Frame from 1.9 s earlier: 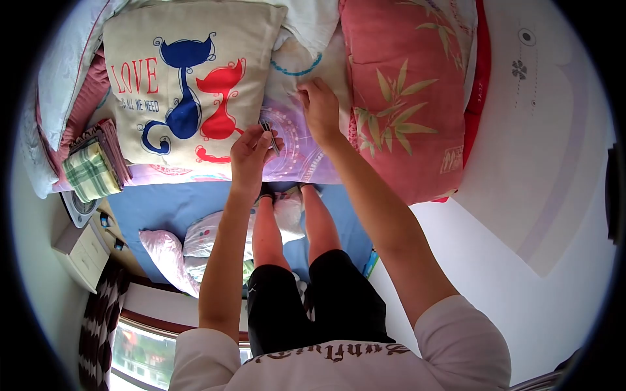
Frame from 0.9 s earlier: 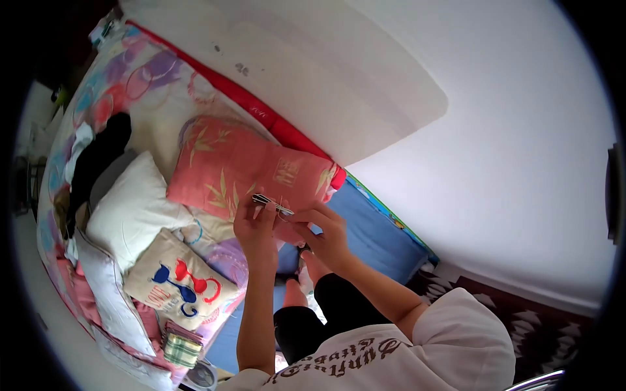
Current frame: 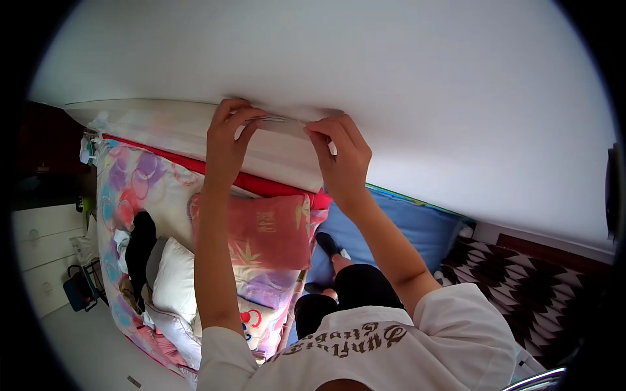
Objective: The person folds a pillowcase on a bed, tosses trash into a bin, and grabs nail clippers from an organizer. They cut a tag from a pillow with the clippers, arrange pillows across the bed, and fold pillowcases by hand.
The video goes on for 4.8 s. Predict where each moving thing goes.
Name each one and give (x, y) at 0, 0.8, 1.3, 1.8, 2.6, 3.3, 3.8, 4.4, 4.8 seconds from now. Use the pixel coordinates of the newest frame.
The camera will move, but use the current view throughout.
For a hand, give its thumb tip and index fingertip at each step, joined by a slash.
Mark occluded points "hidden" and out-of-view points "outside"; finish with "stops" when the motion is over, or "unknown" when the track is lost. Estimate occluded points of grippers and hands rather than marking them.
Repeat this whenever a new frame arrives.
metal nail clippers: (270, 118) (246, 111) stops
cream cushion with cat print: (245, 321) (245, 321) (245, 321) (245, 321) (245, 321) (245, 321) (244, 322) (227, 282) (246, 235)
left hand: (257, 121)/(259, 111) (246, 128)/(250, 118) (269, 247)/(265, 239) (277, 319)/(268, 320) (294, 364)/(290, 364) (266, 343)/(263, 349) (252, 345)/(253, 338) (222, 318)/(220, 310) (237, 264)/(235, 262)
right hand: (311, 131)/(315, 127) (302, 133)/(296, 127) (290, 155)/(278, 138) (237, 271)/(223, 266) (269, 328)/(260, 320) (241, 317)/(241, 295) (242, 333)/(238, 322) (247, 301)/(245, 289) (272, 233)/(276, 217)

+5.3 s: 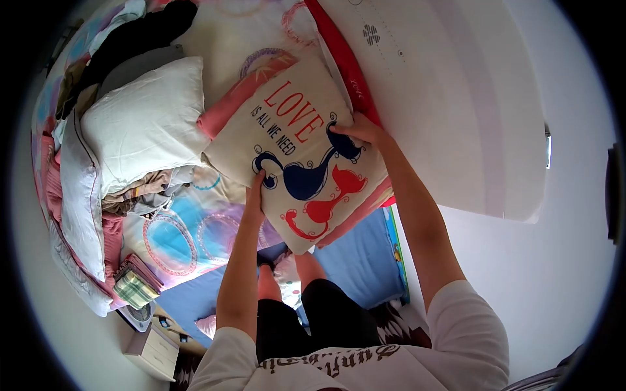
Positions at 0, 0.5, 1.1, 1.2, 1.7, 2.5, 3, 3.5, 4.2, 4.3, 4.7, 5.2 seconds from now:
cream cushion with cat print: (295, 154) (310, 139) (287, 126) stops
brown and beige patterned pillowcase: (145, 193) (145, 193) (145, 193) (145, 193) (137, 195) (178, 307) (177, 364) (212, 358) outside outside (157, 388) (175, 364)
left hand: (263, 172)/(266, 167) (260, 148)/(256, 142) (194, 215)/(185, 212) (178, 227)/(172, 223) (175, 258)/(176, 248) (185, 322)/(186, 310) (167, 379)/(157, 367) (179, 381)/(168, 375) unknown
right hand: (331, 131)/(338, 118) (361, 125)/(375, 105) (242, 157)/(231, 145) (196, 186)/(181, 175) (162, 193)/(155, 189) (199, 344)/(186, 325) outside/(214, 377) (274, 353)/(281, 347) (142, 373)/(113, 365) (127, 357)/(116, 353) (181, 383)/(160, 373) outside

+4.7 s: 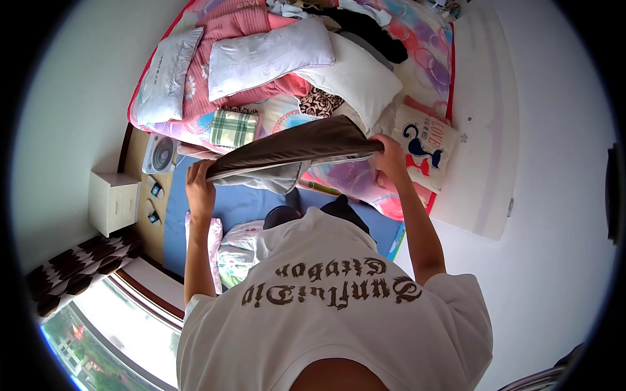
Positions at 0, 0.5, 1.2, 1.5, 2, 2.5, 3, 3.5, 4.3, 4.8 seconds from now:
brown and beige patterned pillowcase: (291, 153) (324, 159) (351, 147) (359, 156) (370, 148) (372, 127) (363, 122) (337, 121) (271, 109) (253, 100)
left hand: (203, 180)/(212, 162) (244, 156)/(244, 153) (260, 122)/(262, 117) (266, 141)/(275, 137) (277, 121)/(283, 119) (258, 91)/(271, 79) (252, 95)/(260, 86) (225, 166)/(230, 123) (210, 161)/(210, 159) (211, 135)/(211, 137)
right hand: (378, 151)/(372, 139) (412, 145)/(404, 133) (440, 158)/(436, 154) (451, 158)/(449, 157) (459, 158)/(455, 152) (471, 142)/(469, 130) (469, 122)/(466, 114) (458, 90)/(450, 78) (320, 19)/(321, 16) (273, 33)/(278, 29)

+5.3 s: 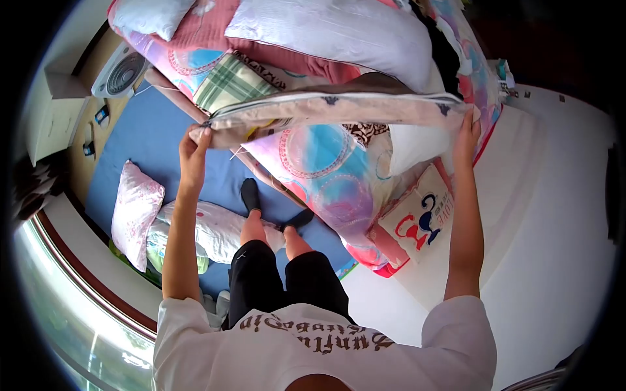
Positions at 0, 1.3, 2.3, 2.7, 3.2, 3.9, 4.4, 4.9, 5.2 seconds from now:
brown and beige patterned pillowcase: (335, 109) (373, 176) (365, 184) (368, 183) (367, 194) (371, 190) (369, 188) (378, 188) (380, 182)
left hand: (209, 130)/(210, 132) (336, 170)/(333, 167) (287, 174)/(283, 173) (286, 165)/(279, 162) (277, 184)/(271, 182) (338, 230)/(346, 217) (336, 230)/(345, 215) (298, 191)/(303, 183) (304, 149)/(302, 145)
right hand: (471, 112)/(464, 108) (356, 204)/(361, 200) (360, 215)/(362, 214) (417, 213)/(424, 213) (419, 224)/(421, 226) (403, 237)/(404, 234) (408, 237)/(407, 232) (428, 219)/(427, 217) (434, 199)/(433, 198)

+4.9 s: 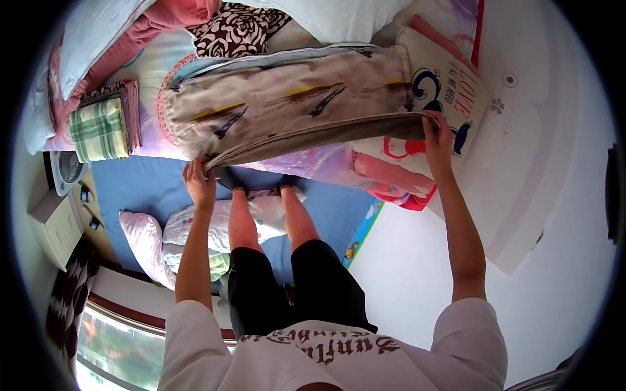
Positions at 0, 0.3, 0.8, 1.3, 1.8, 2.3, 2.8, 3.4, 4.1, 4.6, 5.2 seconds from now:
brown and beige patterned pillowcase: (298, 106) (286, 96) (283, 89) (275, 105) (259, 98) (229, 107) (214, 115) (207, 122) (220, 128) (231, 122) (232, 124)
left hand: (208, 168)/(205, 158) (161, 130)/(159, 126) (167, 94)/(157, 97) (147, 127)/(151, 127) (149, 128)/(148, 130) (210, 131)/(203, 120) (156, 136)/(177, 130) (167, 140)/(163, 135) (264, 104)/(272, 95) (258, 64)/(267, 53) (241, 118)/(244, 92)
right hand: (425, 118)/(422, 115) (422, 78)/(423, 76) (395, 53)/(407, 52) (401, 59)/(413, 54) (385, 54)/(399, 44) (310, 71)/(319, 32) (170, 153)/(160, 136) (236, 112)/(240, 97) (252, 118)/(268, 108) (275, 116)/(286, 114) (282, 120)/(296, 115)

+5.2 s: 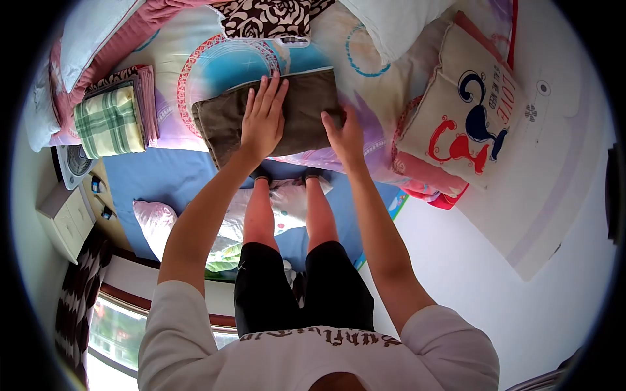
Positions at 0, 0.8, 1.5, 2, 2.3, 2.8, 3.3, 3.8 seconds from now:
brown and beige patterned pillowcase: (269, 115) (234, 124) (230, 128) (238, 127) (227, 139) (105, 135) (104, 122) (112, 116)
left hand: (281, 109)/(286, 80) (221, 130)/(242, 114) (211, 144)/(203, 140) (234, 151)/(225, 148) (210, 170)/(204, 157) (67, 152)/(52, 140) (83, 137)/(71, 129) (103, 125)/(83, 114)
right hand: (326, 113)/(340, 107) (220, 132)/(241, 123) (219, 134)/(214, 124) (235, 114)/(215, 85) (208, 145)/(211, 109) (96, 162)/(105, 128) (98, 144)/(83, 112) (115, 130)/(101, 112)

